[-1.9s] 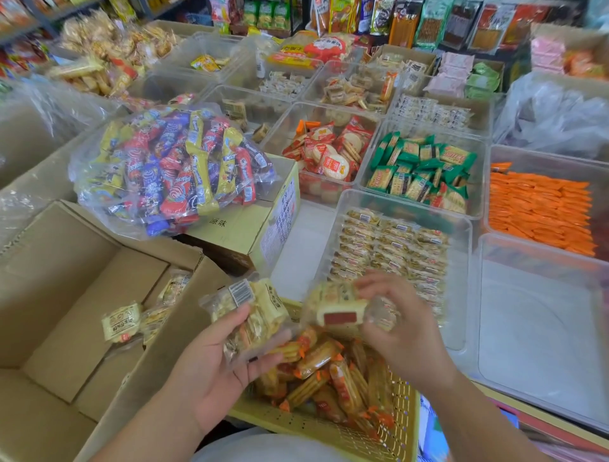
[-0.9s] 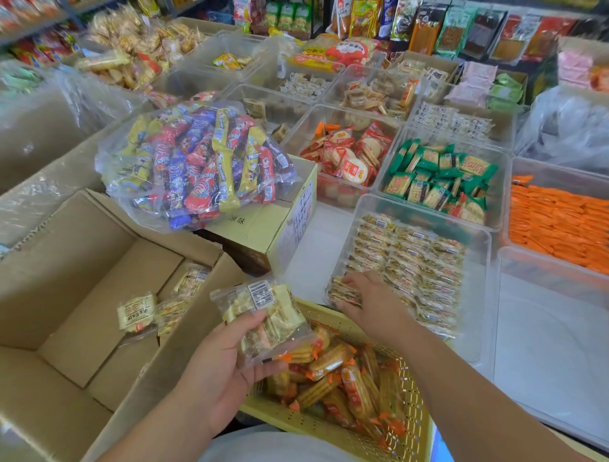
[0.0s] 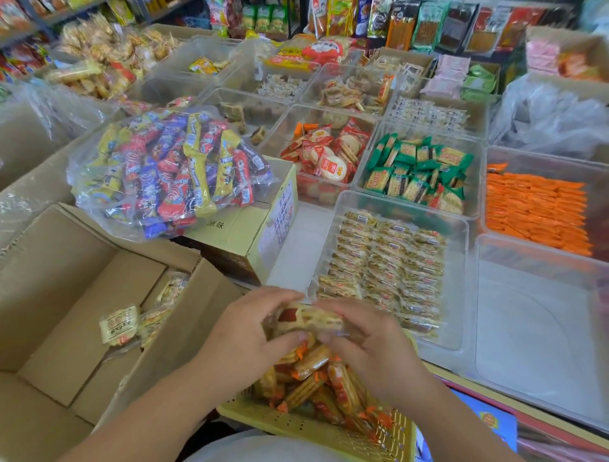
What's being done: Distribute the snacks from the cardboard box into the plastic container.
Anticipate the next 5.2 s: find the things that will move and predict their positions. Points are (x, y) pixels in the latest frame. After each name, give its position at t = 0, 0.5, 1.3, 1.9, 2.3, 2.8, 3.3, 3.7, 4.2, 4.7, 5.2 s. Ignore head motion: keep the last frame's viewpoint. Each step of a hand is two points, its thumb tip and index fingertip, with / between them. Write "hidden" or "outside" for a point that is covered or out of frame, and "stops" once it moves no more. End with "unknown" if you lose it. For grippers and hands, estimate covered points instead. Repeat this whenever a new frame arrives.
cream-labelled round cracker packet: (309, 320) (357, 258) (328, 275) hidden hidden hidden hidden hidden hidden hidden hidden
cream-labelled round cracker packet: (153, 325) (153, 325) (153, 325) (153, 325) (153, 325) (152, 342) (155, 356) (137, 355) (44, 297) (224, 364) (305, 351)
cream-labelled round cracker packet: hidden hidden hidden hidden hidden hidden (170, 326) (153, 324) (44, 259) (214, 314) (272, 304)
cream-labelled round cracker packet: (120, 326) (120, 326) (120, 326) (120, 326) (125, 343) (132, 366) (134, 384) (118, 383) (69, 354) (207, 416) (273, 395)
left hand: (303, 333)/(305, 294) (337, 325)/(331, 294) (310, 329)/(306, 290) (106, 335)/(93, 309) (136, 333)/(131, 296) (157, 342)/(161, 319) (159, 358)/(167, 334) (143, 350)/(152, 326) (47, 300)/(72, 280) (219, 356)/(227, 336) (267, 305)/(286, 316)
right hand: (318, 333)/(310, 301) (360, 268)/(360, 252) (327, 276)/(330, 259) (136, 349)/(147, 314) (130, 350)/(143, 325) (132, 352)/(144, 325) (130, 352)/(144, 323) (128, 355)/(142, 325) (88, 354)/(93, 263) (225, 430)/(222, 342) (296, 420)/(294, 327)

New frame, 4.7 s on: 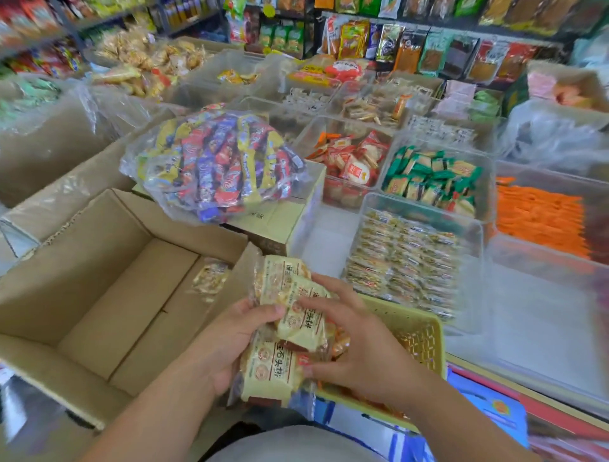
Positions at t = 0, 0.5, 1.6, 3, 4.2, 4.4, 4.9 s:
cream-labelled round cracker packet: (304, 312) (370, 306) (365, 250) hidden hidden hidden hidden
cream-labelled round cracker packet: (280, 281) (330, 275) (297, 261) (349, 271) hidden hidden hidden
cream-labelled round cracker packet: (272, 370) (327, 355) (314, 323) (328, 329) (319, 298) (349, 290) (427, 220)
left hand: (289, 313)/(288, 302) (324, 275)/(341, 285) (290, 265)/(302, 266) (333, 262)/(337, 279) (320, 269)/(318, 266) (349, 254)/(354, 259) (368, 284)/(335, 256)
right hand: (300, 372)/(295, 299) (359, 367)/(353, 291) (356, 247)/(364, 241) (371, 274)/(362, 256) (357, 282)/(344, 243) (376, 287)/(361, 265) (427, 226)/(437, 223)

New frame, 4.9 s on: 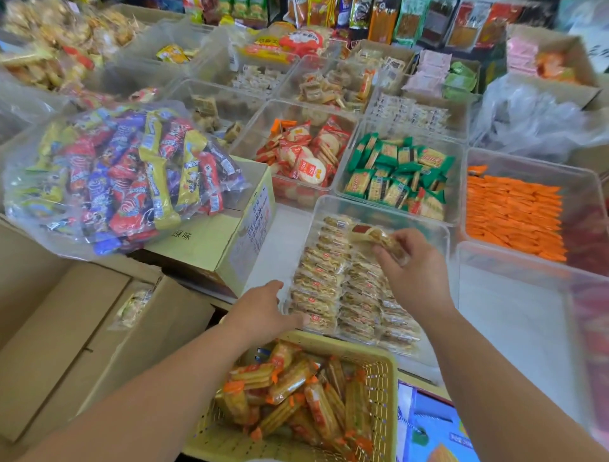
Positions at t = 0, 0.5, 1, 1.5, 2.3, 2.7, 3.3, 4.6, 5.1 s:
cream-labelled round cracker packet: (377, 239) (324, 241) (317, 250) hidden hidden hidden hidden hidden hidden
cream-labelled round cracker packet: (134, 308) (134, 308) (134, 308) (134, 308) (134, 308) (153, 313) (97, 305) (299, 360) (374, 248)
cream-labelled round cracker packet: hidden hidden hidden hidden (90, 332) (119, 330) (60, 326) (248, 397) (270, 323)
left hand: (312, 316)/(280, 278) (303, 310)/(284, 282) (301, 313)/(283, 288) (248, 341)/(238, 301) (126, 307)/(115, 301) (159, 307)/(150, 308) (111, 302)/(110, 296) (253, 358)/(258, 333) (259, 314)/(265, 301)
right hand: (377, 247)/(388, 243) (326, 244)/(331, 238) (321, 249)/(326, 245) (305, 257)/(316, 231) (116, 347)/(125, 317) (119, 351)/(128, 316) (105, 359)/(122, 313) (319, 381)/(325, 357) (369, 255)/(372, 249)

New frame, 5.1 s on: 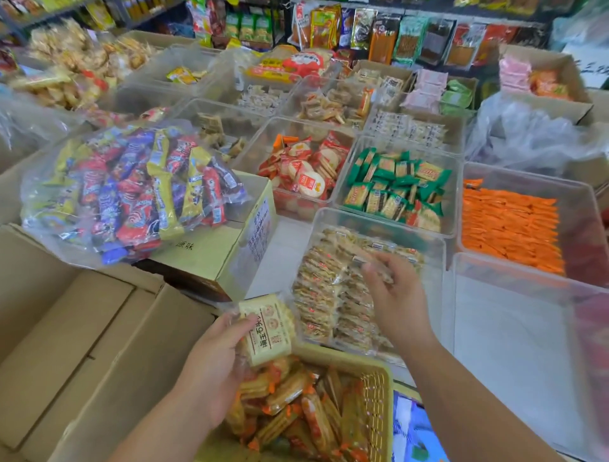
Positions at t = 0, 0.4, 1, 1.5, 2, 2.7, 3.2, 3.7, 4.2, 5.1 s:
cream-labelled round cracker packet: (366, 257) (334, 241) hidden hidden hidden hidden hidden hidden hidden hidden
cream-labelled round cracker packet: (265, 329) (241, 320) (256, 314) (324, 305) (339, 232) (323, 237) (333, 236) (333, 236) (333, 236) hidden
bunch of orange-edged biscuit packs: hidden hidden hidden hidden hidden hidden hidden (251, 392) (171, 404) outside
bunch of orange-edged biscuit packs: hidden hidden hidden hidden hidden hidden hidden (321, 405) (321, 404) outside
left hand: (256, 321)/(263, 309) (232, 318)/(240, 301) (244, 303)/(253, 292) (313, 312)/(312, 303) (319, 316)/(286, 270) (319, 325)/(291, 262) (277, 418)/(271, 348) (237, 411)/(258, 384) (180, 417)/(191, 377) outside
right hand: (363, 264)/(365, 258) (340, 241)/(338, 237) (313, 312)/(310, 270) (322, 322)/(323, 287) (342, 236)/(344, 222) (314, 244)/(325, 226) (318, 399)/(326, 382) (297, 421)/(329, 372) (300, 422)/(325, 386) outside

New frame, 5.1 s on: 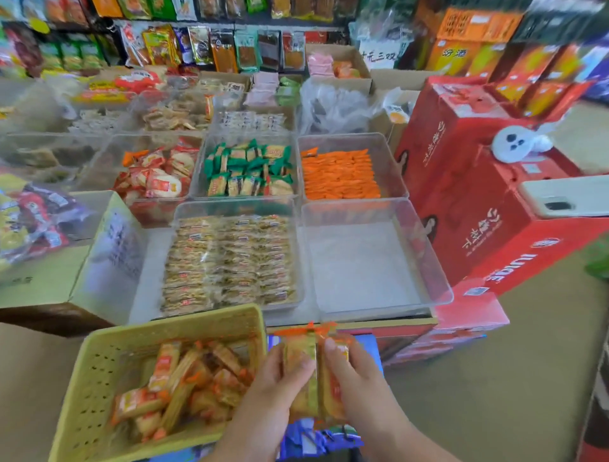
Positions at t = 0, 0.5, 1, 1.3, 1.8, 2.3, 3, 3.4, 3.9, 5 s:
bunch of orange-edged biscuit packs: (299, 371) (388, 357) (357, 343) (352, 331) (393, 280) (353, 276) (330, 298) (333, 292) (340, 267) (332, 281)
bunch of orange-edged biscuit packs: (332, 375) (414, 350) (398, 346) (376, 330) (387, 282) (366, 267) (339, 306) (336, 305) hidden (343, 304)
left hand: (318, 361)/(313, 342) (400, 348)/(376, 336) (369, 335)/(357, 327) (362, 322)/(340, 314) (393, 283)/(374, 289) (353, 285)/(348, 288) (333, 299)/(331, 300) (335, 292)/(330, 294) (343, 271)/(327, 272) unknown
right hand: (324, 336)/(316, 343) (397, 321)/(390, 294) (383, 318)/(368, 323) (357, 299)/(346, 304) (374, 262)/(355, 282) (350, 258)/(352, 265) (346, 314)/(330, 288) (335, 305)/(323, 285) (343, 298)/(328, 287) (334, 290)/(332, 270)

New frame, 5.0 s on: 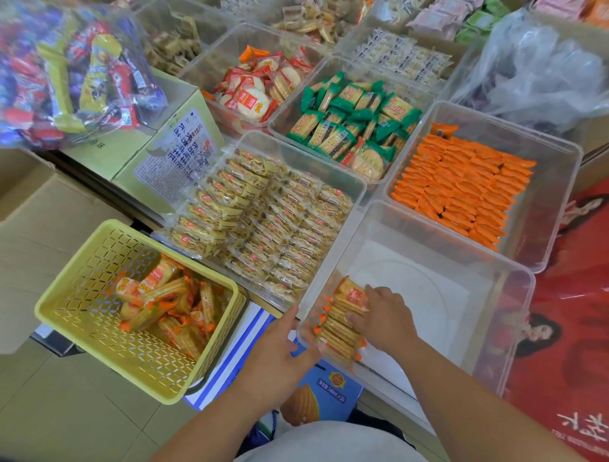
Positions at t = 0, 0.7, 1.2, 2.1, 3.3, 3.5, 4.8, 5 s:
bunch of orange-edged biscuit packs: (348, 303) (347, 304) (347, 308) (369, 293) stops
bunch of orange-edged biscuit packs: hidden hidden hidden (150, 280) (112, 307) (165, 310) (366, 321) (360, 318)
bunch of orange-edged biscuit packs: hidden hidden hidden hidden (116, 350) (160, 359) (421, 328) (427, 327)
right hand: (346, 311)/(366, 287) (354, 297)/(357, 290) (359, 305)/(359, 287) (279, 317)/(294, 296) (99, 358)/(121, 337) (143, 359)/(148, 353) (430, 321)/(409, 317) (436, 321)/(421, 317)

